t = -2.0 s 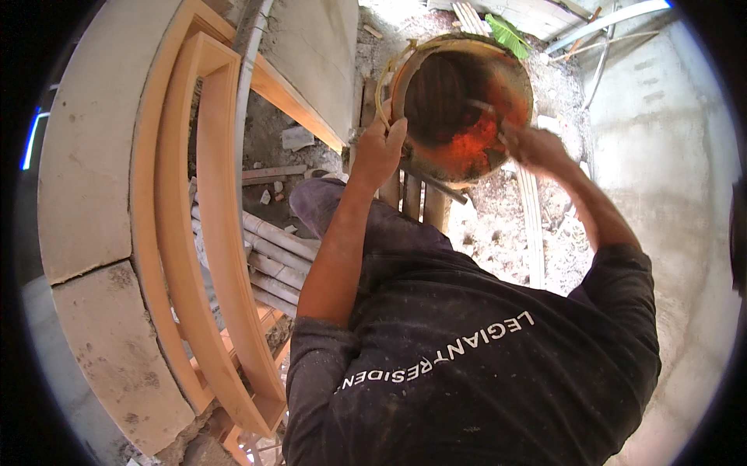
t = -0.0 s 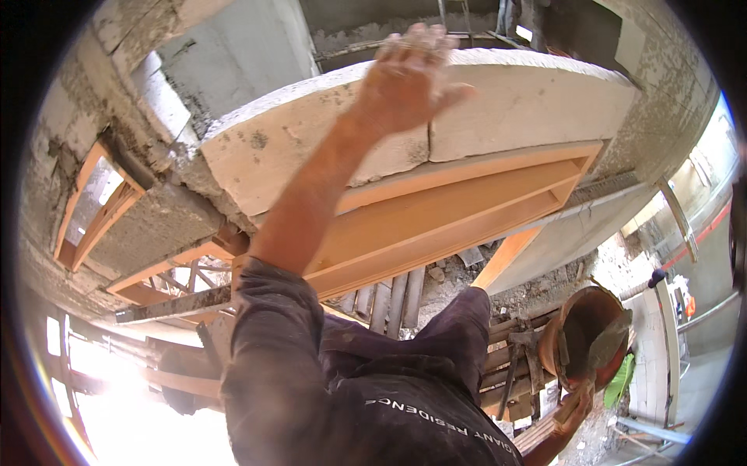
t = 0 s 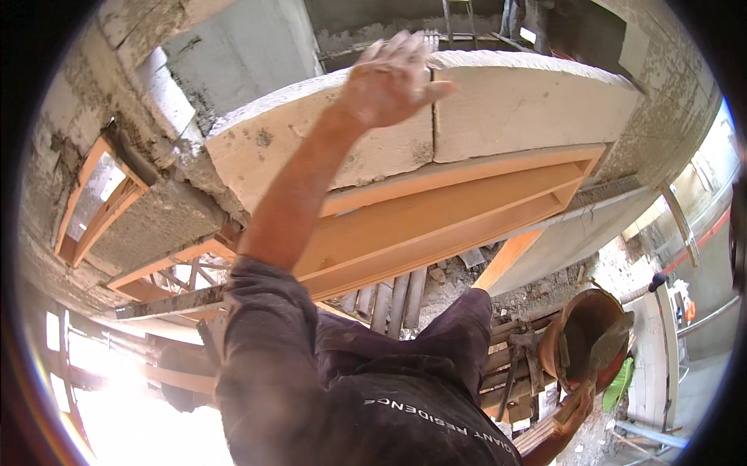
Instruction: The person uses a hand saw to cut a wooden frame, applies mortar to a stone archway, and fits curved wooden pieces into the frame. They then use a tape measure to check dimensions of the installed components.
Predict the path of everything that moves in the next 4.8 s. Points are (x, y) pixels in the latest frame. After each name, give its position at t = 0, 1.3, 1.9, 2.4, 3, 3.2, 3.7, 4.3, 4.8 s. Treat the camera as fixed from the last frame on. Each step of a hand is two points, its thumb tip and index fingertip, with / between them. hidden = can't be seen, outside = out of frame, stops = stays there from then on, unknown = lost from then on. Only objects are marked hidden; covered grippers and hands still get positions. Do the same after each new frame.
steel trowel with wooden handle: (602, 354) (551, 66) (562, 60) (572, 69) (566, 75) (533, 84) (585, 87) (353, 71) (601, 208)
left hand: (453, 108)/(430, 52) (269, 131)/(247, 99) (275, 136)/(250, 101) (277, 137)/(251, 101) (274, 135)/(250, 102) (271, 139)/(247, 104) (265, 138)/(243, 104) (226, 150)/(205, 131) (266, 163)/(262, 147)
right hand: (576, 396)/(586, 382) (587, 142)/(585, 111) (605, 125)/(594, 86) (605, 141)/(598, 101) (598, 140)/(593, 104) (589, 151)/(577, 108) (612, 156)/(612, 122) (416, 133)/(393, 88) (594, 291)/(608, 259)

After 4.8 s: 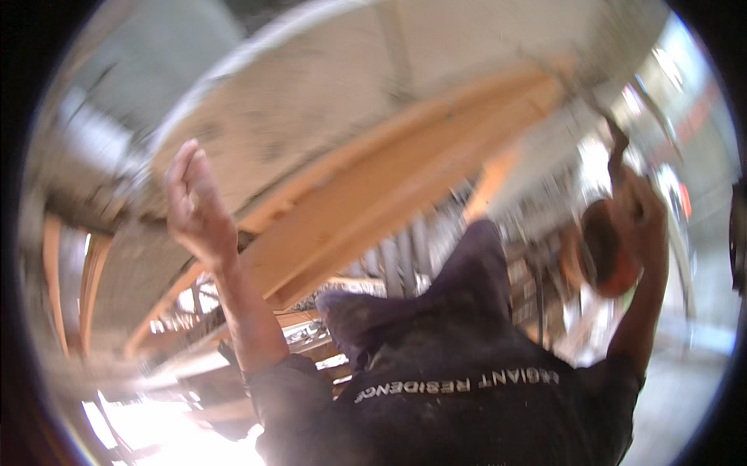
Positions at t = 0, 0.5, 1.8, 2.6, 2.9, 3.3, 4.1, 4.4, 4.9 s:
orange mortar bucket: (600, 248) (600, 248) (609, 282) (613, 292) (613, 303) (612, 285) (610, 241) stops
steel trowel with wooden handle: (601, 114) (626, 256) (610, 299) (619, 304) (592, 309) (574, 295) (606, 20) (581, 9) outside
left hand: (216, 165)/(205, 149) (571, 213)/(559, 216) (587, 256)/(588, 242) (593, 269)/(596, 253) (591, 276)/(597, 261) (574, 254)/(571, 244) (572, 235)/(562, 230) (513, 243)/(505, 228) (453, 249)/(449, 241)
right hand: (615, 201)/(620, 165) (630, 293)/(632, 281) (605, 325)/(610, 313) (610, 337)/(614, 333) (587, 336)/(590, 333) (581, 318)/(572, 314) (616, 73)/(615, 57) (609, 71)/(604, 39) (610, 41)/(611, 31)

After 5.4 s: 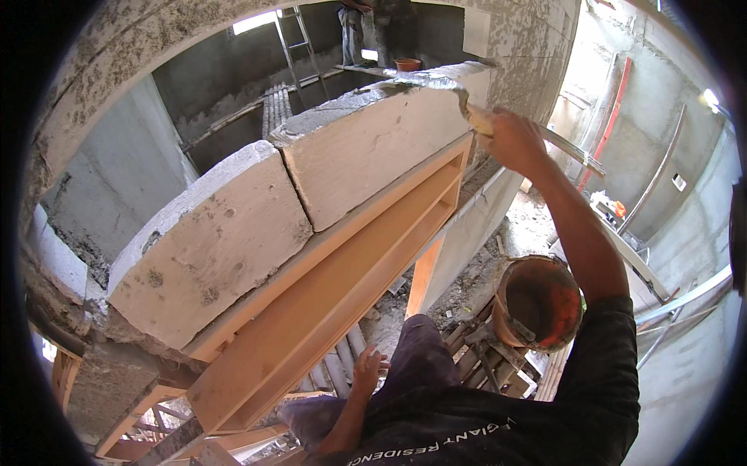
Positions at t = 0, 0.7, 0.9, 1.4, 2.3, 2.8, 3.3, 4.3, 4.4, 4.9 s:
orange mortar bucket: (537, 303) (537, 303) (544, 305) (555, 336) (556, 349) (549, 342) (537, 305) stops
steel trowel with wooden handle: (444, 84) (561, 299) (562, 308) (559, 338) (559, 359) (527, 360) (553, 314) (270, 183) (283, 195) (240, 164)
left hand: (376, 354)/(374, 347) (496, 297)/(483, 298) (502, 305)/(501, 300) (504, 333)/(510, 320) (517, 347)/(522, 334) (502, 335)/(507, 324) (501, 312)/(497, 309) (389, 360)/(390, 354) (385, 364)/(386, 359) (381, 367)/(383, 361)
right hand: (489, 141)/(484, 119) (577, 328)/(579, 321) (567, 330)/(567, 325) (558, 365)/(558, 350) (557, 387)/(561, 380) (534, 373)/(526, 380) (564, 357)/(558, 347) (363, 217)/(339, 183) (388, 232)/(359, 196) (384, 158)/(335, 127)

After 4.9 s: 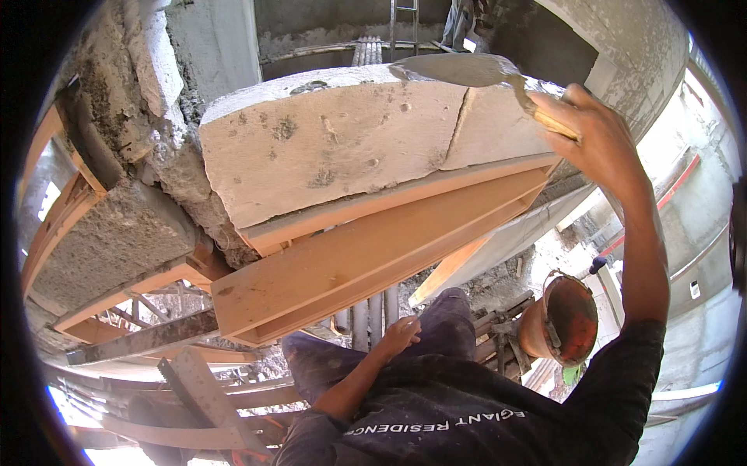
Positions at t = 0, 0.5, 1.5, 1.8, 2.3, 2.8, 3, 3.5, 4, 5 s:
steel trowel with wooden handle: (488, 73) (539, 115) (572, 337) (576, 357) (576, 357) (576, 357) (576, 357) hidden hidden hidden
rectangular wooden vent frame: (385, 250) (385, 250) (385, 250) (385, 250) (399, 241) (443, 261) (438, 268) (444, 65) (452, 40) (435, 43)
left hand: (418, 323)/(416, 320) (405, 325)/(408, 327) (347, 337)/(324, 319) (257, 335)/(221, 335) (241, 306)/(218, 311) (297, 283)/(265, 277) (251, 308)/(216, 301) (62, 192)/(58, 210) (122, 93)/(104, 123) (160, 54)/(121, 84)
right hand: (563, 135)/(542, 95) (571, 186)/(569, 148) (579, 342)/(583, 344) (579, 296)/(581, 291) (523, 193)/(536, 189) (557, 204)/(563, 202) (566, 193)/(569, 194) (636, 122)/(640, 118) (629, 103)/(633, 112) (605, 92)/(608, 91)

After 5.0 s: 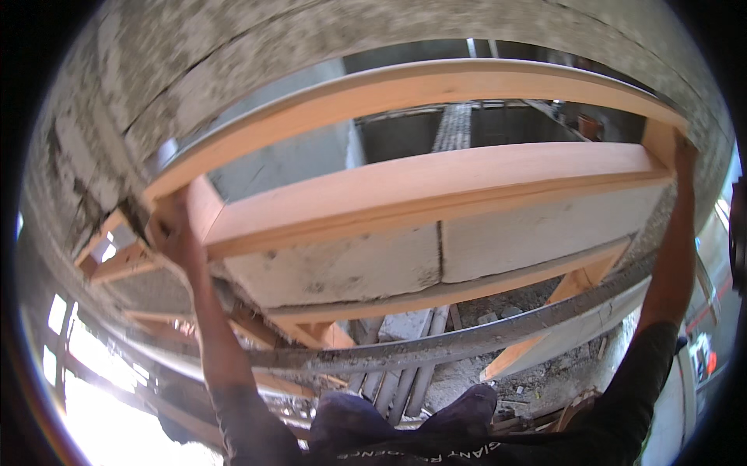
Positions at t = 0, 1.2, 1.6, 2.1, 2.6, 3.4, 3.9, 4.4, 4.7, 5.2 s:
rectangular wooden vent frame: (420, 140) (332, 170) (335, 152) (322, 147) (311, 151) (387, 173) (280, 192) stops
left hand: (179, 200)/(165, 210) (206, 210)/(171, 196) (208, 203)/(169, 190) (209, 209)/(173, 209) (212, 210)/(184, 217) (174, 277)/(184, 275) (253, 424)/(259, 425) (285, 451)/(275, 451) (266, 462)/(267, 458) (224, 439)/(226, 437)
right hand: (676, 130)/(679, 128) (597, 145)/(610, 167) (591, 137)/(613, 154) (585, 137)/(600, 156) (583, 134)/(598, 145) (576, 210)/(579, 195) (413, 379)/(427, 353) (413, 392)/(420, 386) (408, 394)/(416, 386) (387, 406)/(396, 396)

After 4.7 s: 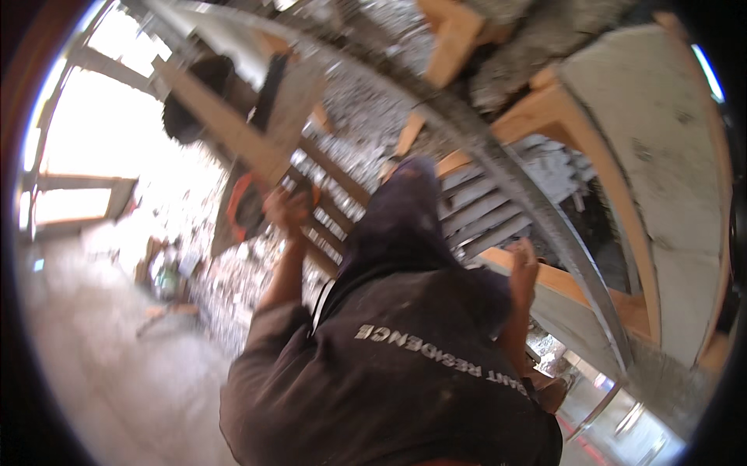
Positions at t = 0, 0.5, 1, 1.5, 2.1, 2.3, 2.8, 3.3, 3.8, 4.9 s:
straight wooden plank: (222, 120) (208, 110) outside (579, 11) hidden outside hidden (603, 1) hidden hidden
left hand: (282, 195)/(285, 189) (247, 142)/(249, 139) (390, 126)/(391, 120) (514, 75)/(508, 65) (532, 77)/(524, 69) (530, 76)/(527, 66) (531, 79)/(530, 67) (533, 76)/(532, 69) (535, 80)/(534, 71) (536, 154)/(527, 84)
right hand: (515, 244)/(517, 240) (493, 238)/(499, 232) (501, 115)/(560, 41) (603, 34)/(603, 31) (599, 38)/(603, 46) (599, 37)/(604, 44) (600, 40)/(601, 47) (601, 37)/(599, 48) (603, 42)/(604, 48) (592, 71)/(642, 40)

